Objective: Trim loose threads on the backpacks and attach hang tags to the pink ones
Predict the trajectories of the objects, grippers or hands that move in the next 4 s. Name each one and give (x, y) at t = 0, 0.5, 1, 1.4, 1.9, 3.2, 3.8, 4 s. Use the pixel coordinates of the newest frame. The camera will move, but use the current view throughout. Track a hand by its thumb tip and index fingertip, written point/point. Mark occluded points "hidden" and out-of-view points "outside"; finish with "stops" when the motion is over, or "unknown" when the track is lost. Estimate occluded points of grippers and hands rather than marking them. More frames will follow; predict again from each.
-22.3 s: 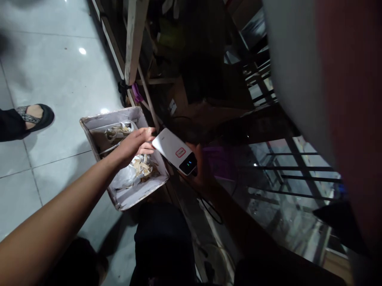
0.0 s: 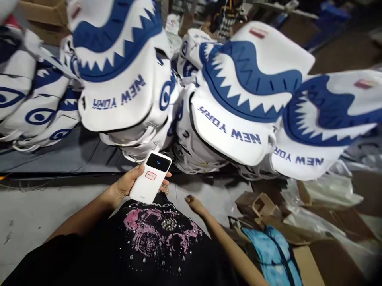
white power bank: (150, 178) (207, 190) (231, 202) (244, 216) (227, 208) (250, 235) stops
black charging cable: hidden hidden (270, 229) (237, 239) (274, 260) (307, 273) (291, 263) (288, 259)
left hand: (146, 166)/(166, 173) (208, 176)/(215, 188) (235, 189)/(243, 202) (251, 207)/(259, 226) (228, 193)/(239, 207) (236, 239)/(274, 234) stops

